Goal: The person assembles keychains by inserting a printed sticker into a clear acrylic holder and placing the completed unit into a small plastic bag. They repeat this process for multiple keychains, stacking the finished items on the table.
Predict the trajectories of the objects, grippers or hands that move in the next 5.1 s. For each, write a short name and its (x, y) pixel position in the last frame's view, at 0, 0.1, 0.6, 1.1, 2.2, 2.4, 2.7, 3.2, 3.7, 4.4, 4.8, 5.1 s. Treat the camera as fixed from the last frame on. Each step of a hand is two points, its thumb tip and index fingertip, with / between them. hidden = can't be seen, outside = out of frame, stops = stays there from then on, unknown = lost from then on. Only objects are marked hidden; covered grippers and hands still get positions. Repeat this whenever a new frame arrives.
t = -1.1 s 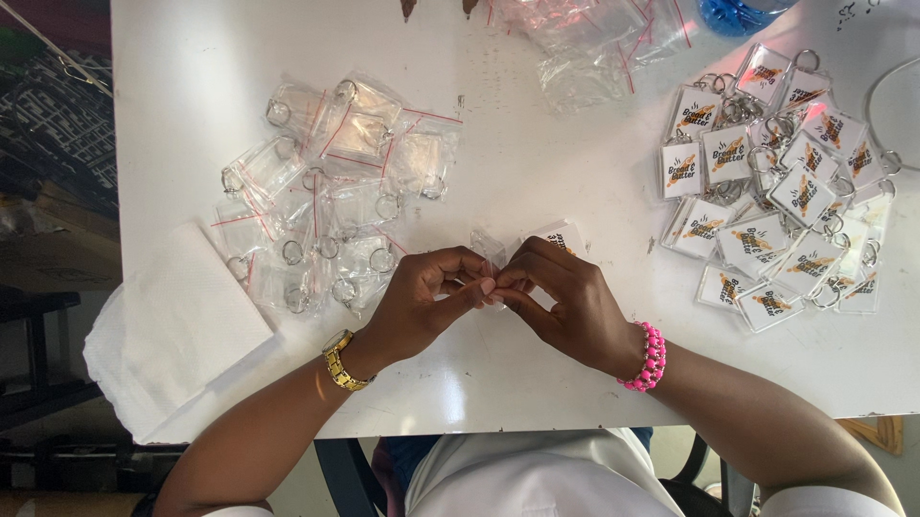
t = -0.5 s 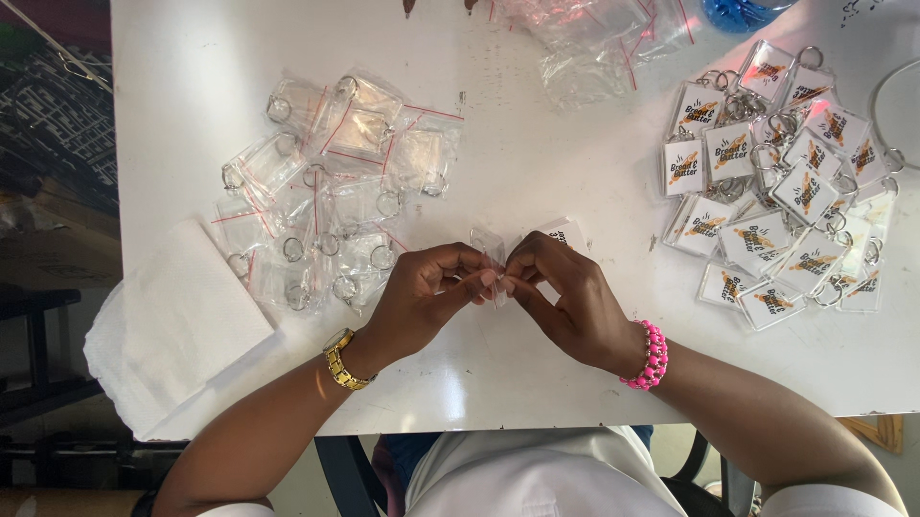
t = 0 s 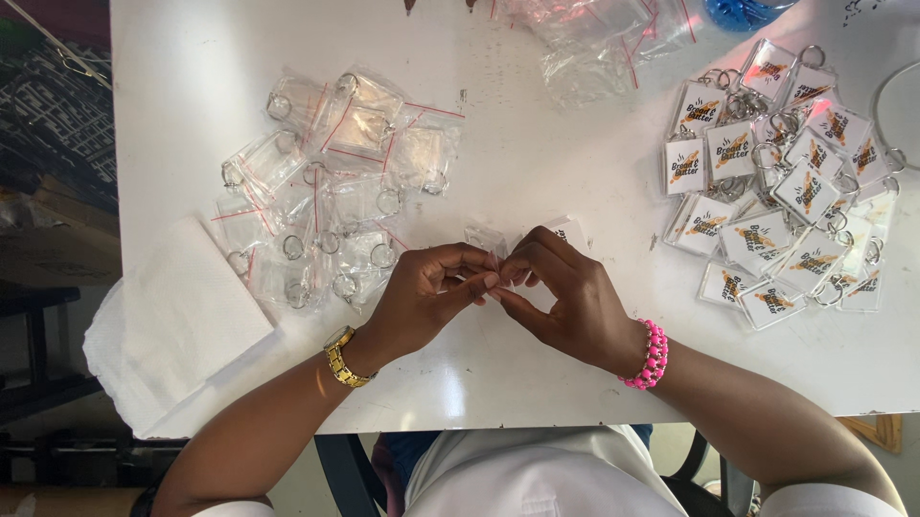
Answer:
small clear plastic bag with acrylic keychain holder: (489, 251) (489, 250) (492, 250) (493, 248) (505, 268) (505, 267) (514, 263) (522, 260) (510, 265) (509, 268) (503, 269) (511, 267)
left hand: (493, 280)/(502, 269) (492, 277)/(503, 269) (492, 275)/(502, 261) (492, 277)/(495, 266) (503, 287)/(496, 265) (502, 290)/(498, 268) (505, 295)/(502, 274) (508, 305)/(509, 277) (504, 296)/(502, 274) (504, 296)/(500, 274) (495, 282)/(494, 269) (495, 282)/(498, 271)
right hand: (495, 290)/(508, 277) (498, 284)/(506, 276) (514, 270)/(513, 267) (508, 275)/(506, 263) (514, 270)/(508, 272) (516, 271)/(513, 273) (510, 278)/(518, 279) (499, 287)/(526, 286) (504, 278)/(510, 279) (505, 279)/(510, 277) (509, 276)/(503, 275) (503, 283)/(510, 284)

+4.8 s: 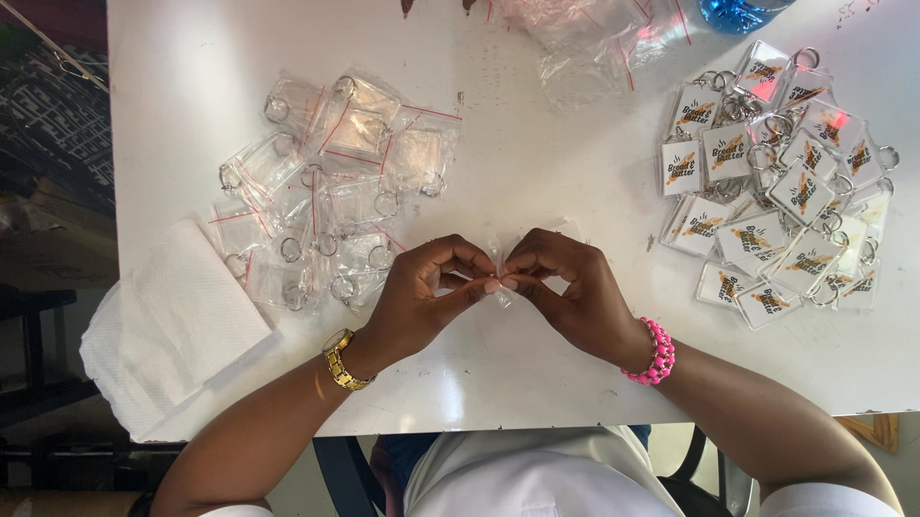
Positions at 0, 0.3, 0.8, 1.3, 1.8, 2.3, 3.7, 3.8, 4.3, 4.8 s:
left hand: (492, 283)/(491, 269) (492, 283)/(495, 272) (491, 283)/(496, 274) (487, 275)/(494, 267) (487, 274)/(495, 264) (488, 275)/(496, 265) (489, 291)/(480, 292) (491, 290)/(479, 291) (503, 305)/(499, 306) (492, 274)/(495, 256)
right hand: (506, 277)/(500, 276) (500, 284)/(507, 285) (495, 297)/(502, 294) (504, 279)/(494, 281) (502, 282)/(495, 280) (503, 280)/(496, 280) (520, 273)/(518, 285) (521, 279)/(510, 289) (508, 280)/(504, 269) (530, 260)/(527, 260)

